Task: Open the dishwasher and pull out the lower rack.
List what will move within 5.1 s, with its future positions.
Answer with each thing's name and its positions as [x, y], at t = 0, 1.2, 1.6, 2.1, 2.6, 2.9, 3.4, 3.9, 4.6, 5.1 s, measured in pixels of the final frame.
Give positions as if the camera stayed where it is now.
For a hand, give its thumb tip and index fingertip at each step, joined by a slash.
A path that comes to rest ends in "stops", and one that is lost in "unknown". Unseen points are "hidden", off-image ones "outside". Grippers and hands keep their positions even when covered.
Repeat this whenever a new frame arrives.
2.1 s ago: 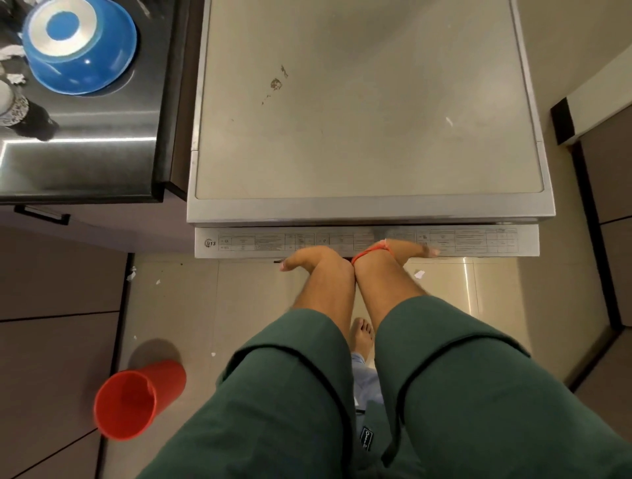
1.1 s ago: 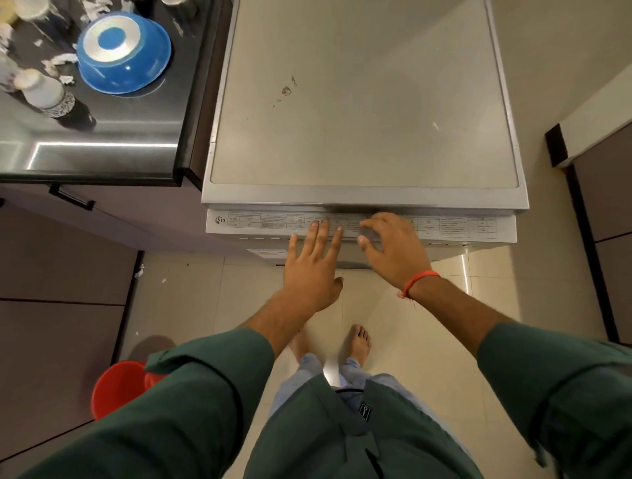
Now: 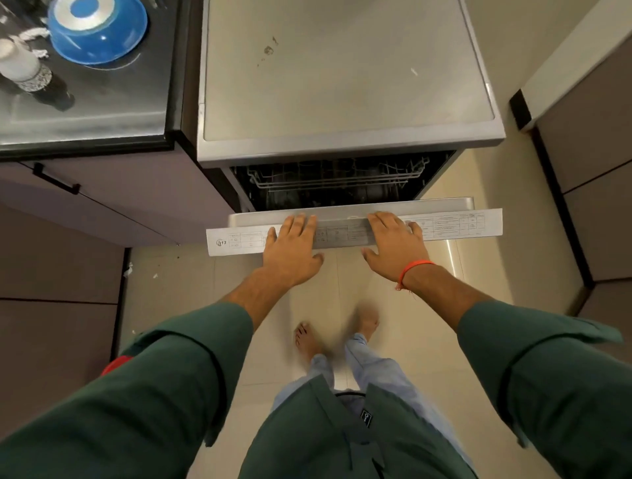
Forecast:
silver dishwasher door: [354, 226] [348, 292] [348, 300] [345, 302] [341, 301] [340, 298] [338, 297] [338, 294] [339, 300] [339, 300]
left hand: [322, 251]/[311, 213] [329, 386]/[319, 338] [326, 406]/[322, 364] [329, 406]/[323, 377] [329, 410]/[319, 383] [330, 408]/[319, 381] [331, 402]/[321, 379] [328, 387]/[321, 375] [309, 278]/[306, 253] [304, 235]/[302, 208]
right hand: [365, 246]/[370, 214] [371, 368]/[370, 336] [366, 384]/[366, 348] [362, 413]/[362, 373] [353, 416]/[355, 382] [354, 409]/[355, 382] [353, 402]/[349, 378] [356, 380]/[356, 365] [357, 281]/[354, 264] [349, 234]/[351, 207]

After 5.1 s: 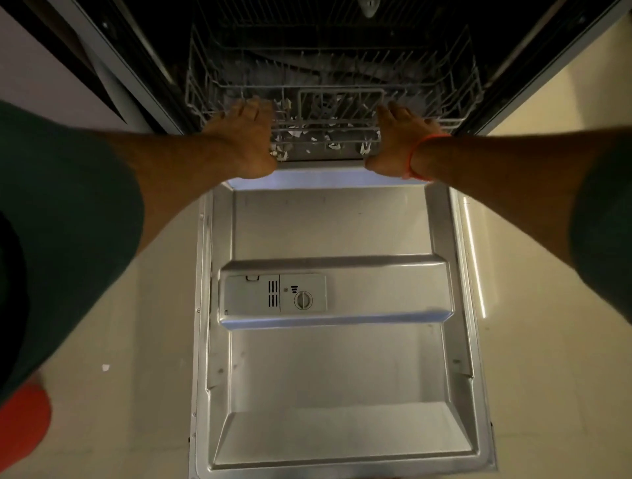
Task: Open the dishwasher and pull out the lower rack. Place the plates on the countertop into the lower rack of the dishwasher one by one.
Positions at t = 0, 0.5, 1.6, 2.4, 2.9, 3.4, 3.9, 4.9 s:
grey wire dishwasher rack: [331, 74] [332, 91] [339, 150] [345, 231] [344, 265] [339, 264] stops
left hand: [268, 160]/[265, 95] [269, 199]/[263, 128] [273, 322]/[260, 249] [278, 456]/[260, 377] outside/[260, 437] outside/[263, 452] unknown
right hand: [371, 163]/[379, 98] [362, 180]/[360, 126] [369, 301]/[372, 245] [373, 437]/[382, 372] outside/[388, 433] outside/[402, 466] unknown

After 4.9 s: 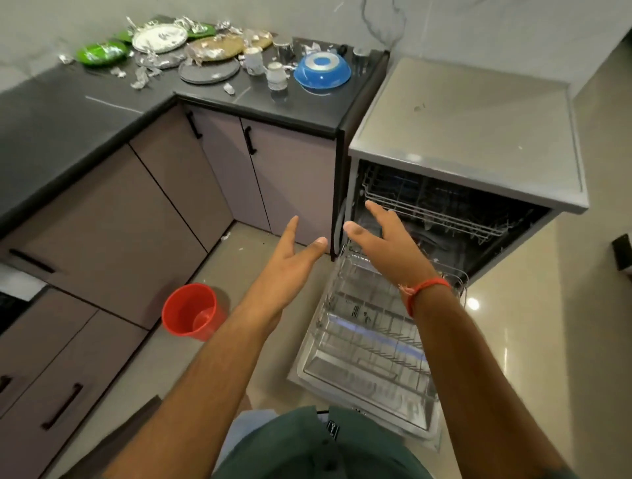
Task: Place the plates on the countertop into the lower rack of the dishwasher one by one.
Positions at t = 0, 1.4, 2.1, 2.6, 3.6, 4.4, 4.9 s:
dark grey speckled plate: [209, 70] [209, 70] [209, 70] [209, 70] [208, 68] [204, 68] [186, 48]
left hand: [325, 235]/[297, 210] [141, 100]/[126, 78] [170, 49]/[155, 36] [173, 18]/[164, 18] [182, 55]/[177, 59] [188, 56]/[189, 62] [164, 33]/[160, 28]
right hand: [346, 220]/[366, 195] [157, 76]/[188, 60] [182, 26]/[195, 21] [183, 10]/[196, 7] [200, 63]/[213, 63] [202, 57]/[210, 62] [200, 29]/[206, 34]

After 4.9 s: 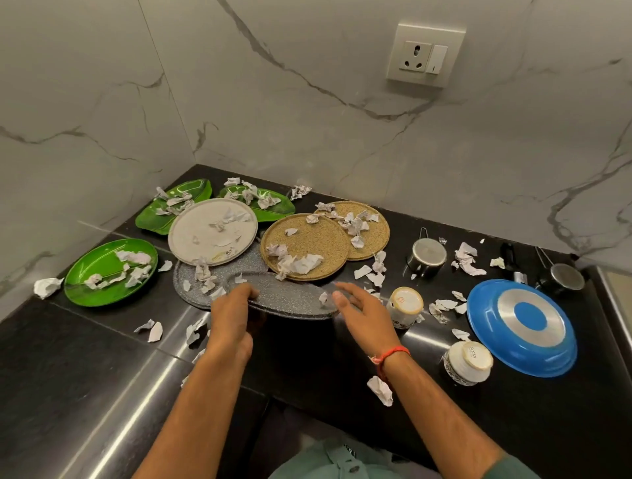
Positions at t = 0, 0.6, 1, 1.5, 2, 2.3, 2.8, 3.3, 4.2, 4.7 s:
dark grey speckled plate: [284, 295] [254, 275] [353, 290] [544, 382] outside outside outside hidden hidden outside
left hand: [258, 295]/[252, 294] [252, 256]/[245, 224] [313, 260]/[314, 253] [486, 314]/[507, 329] outside outside outside unknown
right hand: [332, 293]/[332, 284] [336, 278]/[340, 264] [421, 279]/[432, 268] outside outside unknown

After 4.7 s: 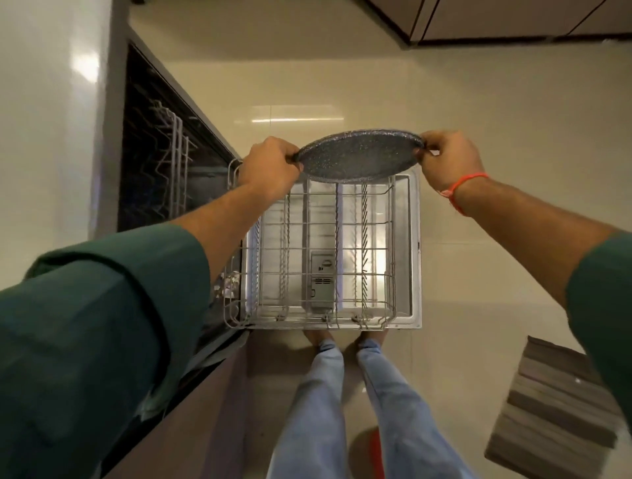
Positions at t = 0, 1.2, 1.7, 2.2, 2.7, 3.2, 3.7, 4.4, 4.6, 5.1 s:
dark grey speckled plate: [359, 156] [354, 177] [353, 177] [352, 183] [352, 183] [352, 183] [352, 183] [352, 183] [352, 183] hidden
left hand: [299, 164]/[305, 162] [317, 177]/[319, 175] [330, 187]/[324, 175] [339, 189]/[319, 167] [346, 200]/[311, 178] [328, 288]/[269, 240] outside unknown
right hand: [420, 151]/[409, 148] [392, 175]/[386, 175] [381, 181]/[387, 159] [370, 186]/[388, 156] [364, 201]/[388, 175] [391, 234]/[421, 191] [324, 379]/[333, 202] unknown

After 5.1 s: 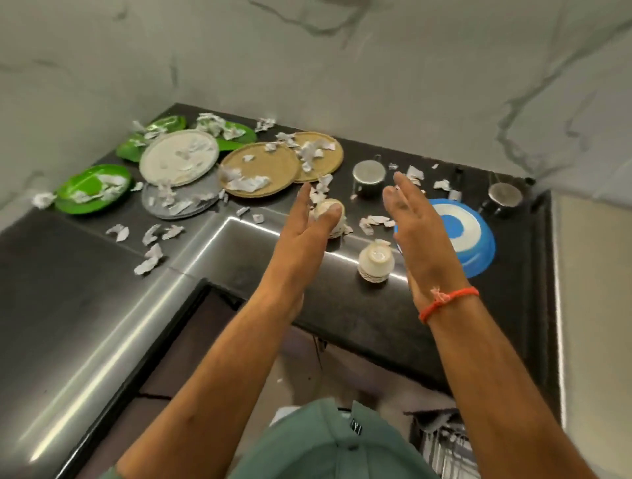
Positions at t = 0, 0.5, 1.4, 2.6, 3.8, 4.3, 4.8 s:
tan speckled plate: [259, 169] [259, 169] [253, 167] [203, 131] [336, 204] [431, 239] [509, 331]
left hand: [342, 201]/[310, 175] [239, 177]/[226, 166] [228, 181]/[237, 193] [172, 110]/[179, 125] [284, 155]/[300, 162] [396, 164]/[408, 174] [512, 236]/[517, 249]
right hand: [390, 186]/[399, 168] [275, 159]/[286, 148] [262, 197]/[271, 184] [262, 152]/[270, 137] [408, 168]/[387, 169] [556, 240]/[522, 224] outside

